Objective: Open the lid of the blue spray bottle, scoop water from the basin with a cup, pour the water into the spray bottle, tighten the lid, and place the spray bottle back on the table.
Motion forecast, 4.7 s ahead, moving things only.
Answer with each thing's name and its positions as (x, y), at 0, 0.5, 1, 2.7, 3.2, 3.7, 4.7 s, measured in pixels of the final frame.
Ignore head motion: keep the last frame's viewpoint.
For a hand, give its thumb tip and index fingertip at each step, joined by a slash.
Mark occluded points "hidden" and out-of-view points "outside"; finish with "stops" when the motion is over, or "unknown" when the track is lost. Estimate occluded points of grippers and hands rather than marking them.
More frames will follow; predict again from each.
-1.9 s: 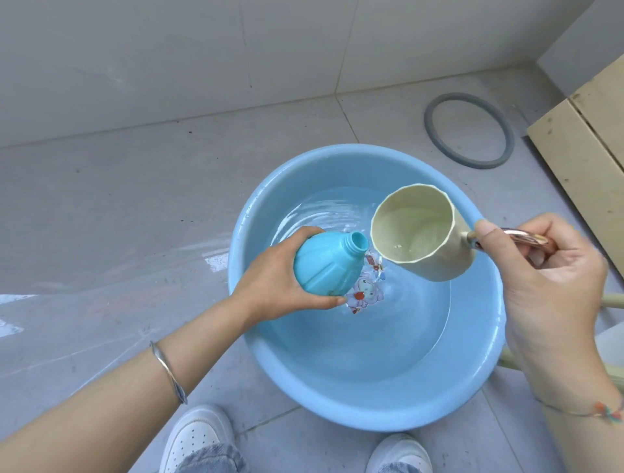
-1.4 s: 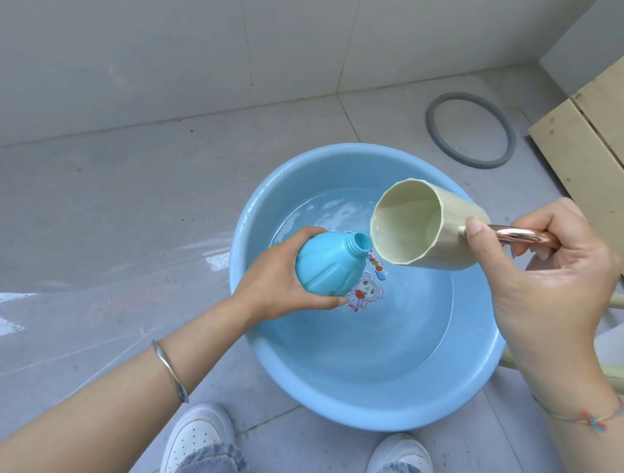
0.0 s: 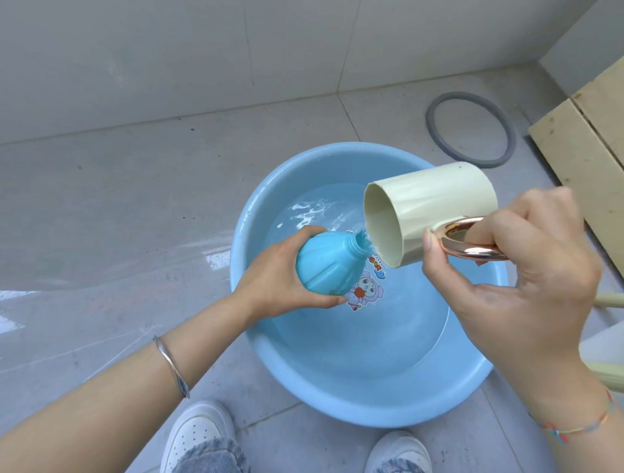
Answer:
cream cup with metal ring handle: (429, 213) (423, 210) (426, 276) hidden hidden hidden (441, 219)
right hand: (435, 221)/(463, 255) (431, 222)/(455, 255) (428, 267)/(449, 282) unknown

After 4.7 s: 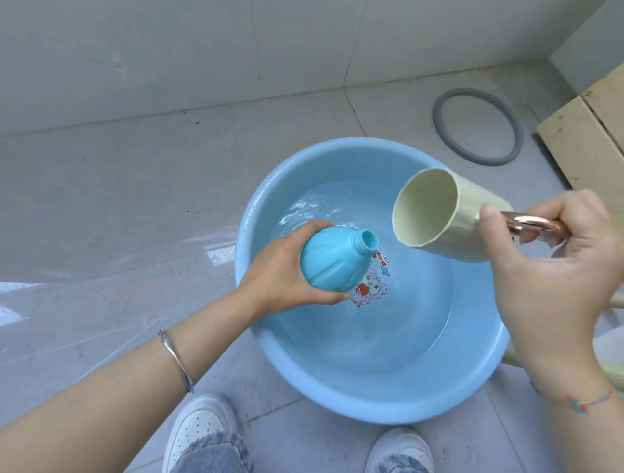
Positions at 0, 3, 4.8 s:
cream cup with metal ring handle: (450, 216) (445, 202) hidden
right hand: (493, 208)/(516, 240) (454, 227)/(489, 236) unknown

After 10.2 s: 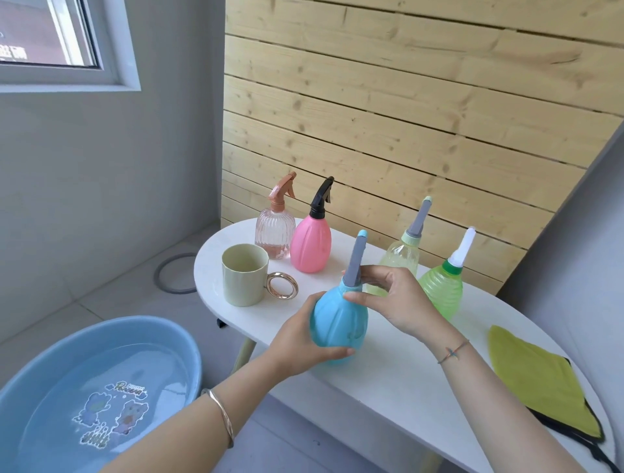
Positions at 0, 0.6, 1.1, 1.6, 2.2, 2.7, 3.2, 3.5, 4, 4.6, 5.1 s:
blue spray bottle body: (339, 325) (339, 325) (352, 331) (368, 335) (372, 336) stops
gray and blue spray head: (355, 262) (361, 265) (374, 272) (394, 277) (400, 281) (401, 288) (384, 282) (382, 275) (392, 277) (394, 277) (401, 277)
left hand: (354, 351)/(334, 294) (349, 347)/(330, 281) (360, 356)/(338, 298) (372, 353)/(357, 281) (388, 358)/(358, 298) (391, 356)/(367, 296) (392, 356)/(366, 295) (389, 355)/(366, 296) (388, 356)/(365, 297) (381, 359)/(366, 300) (383, 363)/(372, 303)
right hand: (344, 295)/(342, 275) (339, 291)/(347, 276) (351, 294)/(363, 283) (372, 299)/(382, 285) (392, 306)/(419, 303) (421, 295)/(404, 307) (377, 299)/(383, 283) (379, 304)/(380, 285) (378, 301)/(378, 283) (377, 300)/(379, 284) (382, 302)/(382, 281)

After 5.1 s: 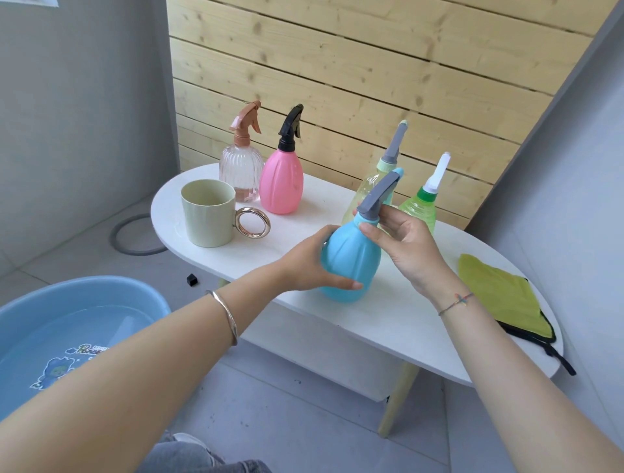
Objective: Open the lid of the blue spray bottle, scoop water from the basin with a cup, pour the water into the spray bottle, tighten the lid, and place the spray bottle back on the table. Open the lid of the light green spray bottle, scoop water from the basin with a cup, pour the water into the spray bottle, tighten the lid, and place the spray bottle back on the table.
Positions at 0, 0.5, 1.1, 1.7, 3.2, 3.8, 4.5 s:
blue spray bottle body: (351, 261) (351, 260) (334, 240) (318, 189) (325, 190) stops
gray and blue spray head: (378, 196) (377, 196) (365, 176) (337, 137) stops
light green translucent spray bottle body: (366, 198) (366, 198) (366, 198) (366, 198) (366, 198) (377, 199) (382, 235)
gray and mint green spray head: (394, 145) (394, 145) (394, 145) (394, 145) (394, 145) (406, 132) (439, 123)
left hand: (361, 286)/(348, 233) (369, 281)/(340, 235) (304, 196)/(285, 177) (290, 160)/(265, 136) (298, 168)/(264, 142) (383, 208)/(338, 158) (405, 223)/(393, 209)
right hand: (359, 225)/(358, 204) (353, 220)/(362, 200) (345, 199)/(346, 184) (322, 159)/(319, 148) (344, 174)/(360, 151) (377, 150)/(392, 147) (428, 144)/(407, 140)

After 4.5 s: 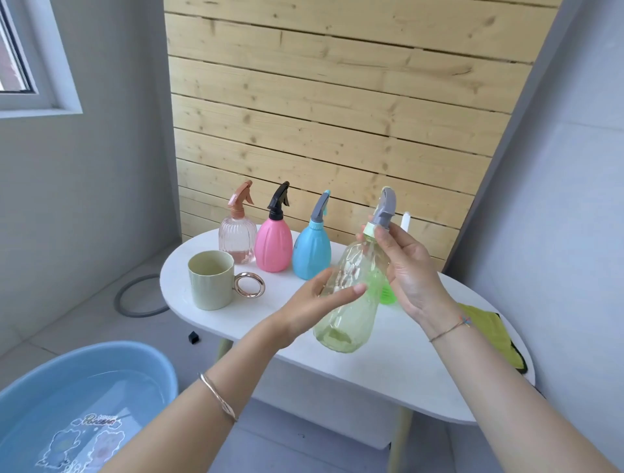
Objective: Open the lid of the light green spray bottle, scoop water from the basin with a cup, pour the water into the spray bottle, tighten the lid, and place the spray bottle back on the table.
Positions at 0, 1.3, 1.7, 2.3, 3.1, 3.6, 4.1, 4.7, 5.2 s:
cream cup with metal ring handle: (212, 280) (212, 280) (212, 280) (212, 280) (212, 280) (212, 280) (212, 280) (176, 282) (23, 340)
light green translucent spray bottle body: (350, 297) (329, 301) (332, 303) (317, 324) (285, 309) (260, 292) (189, 295) (49, 350) outside
gray and mint green spray head: (383, 211) (368, 206) (368, 207) (419, 151) (333, 252) (309, 301) (325, 301) (325, 301) hidden
left hand: (366, 287)/(362, 271) (334, 262)/(335, 262) (348, 272)/(345, 265) (342, 307)/(335, 286) (305, 295)/(297, 270) (275, 273)/(262, 259) (209, 272)/(193, 260) (72, 324)/(59, 307) (8, 388)/outside
right hand: (376, 228)/(364, 221) (351, 225)/(338, 219) (345, 230)/(338, 227) (406, 165)/(395, 164) (330, 270)/(333, 265) (307, 310)/(314, 303) (265, 273)/(267, 272) (231, 272)/(228, 285) (97, 292)/(98, 308)

